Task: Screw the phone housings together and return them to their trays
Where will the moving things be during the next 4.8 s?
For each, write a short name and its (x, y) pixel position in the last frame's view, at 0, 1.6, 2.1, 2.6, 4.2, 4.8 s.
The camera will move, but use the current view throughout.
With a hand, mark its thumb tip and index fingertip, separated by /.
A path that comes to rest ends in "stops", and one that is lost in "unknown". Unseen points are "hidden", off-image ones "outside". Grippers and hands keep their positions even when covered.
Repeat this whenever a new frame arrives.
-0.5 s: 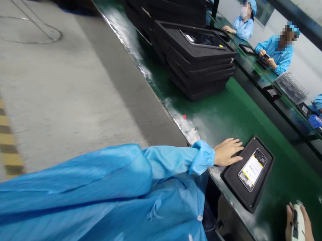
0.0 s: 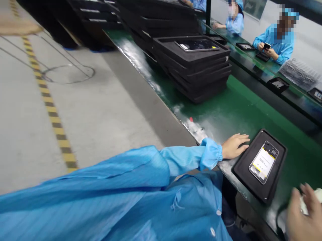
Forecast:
black foam tray: (260, 165) (218, 55) (191, 45) stops
phone with yellow tab: (264, 161) (222, 50) hidden hidden hidden hidden
left hand: (247, 146)/(250, 141) (180, 39)/(186, 31) (226, 44)/(225, 25) (295, 177)/(295, 166) (290, 171)/(291, 162) outside

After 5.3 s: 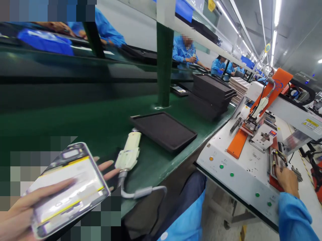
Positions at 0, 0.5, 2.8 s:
phone with exposed white battery: (90, 189) (63, 205) outside
phone with dark screen: (280, 163) hidden outside

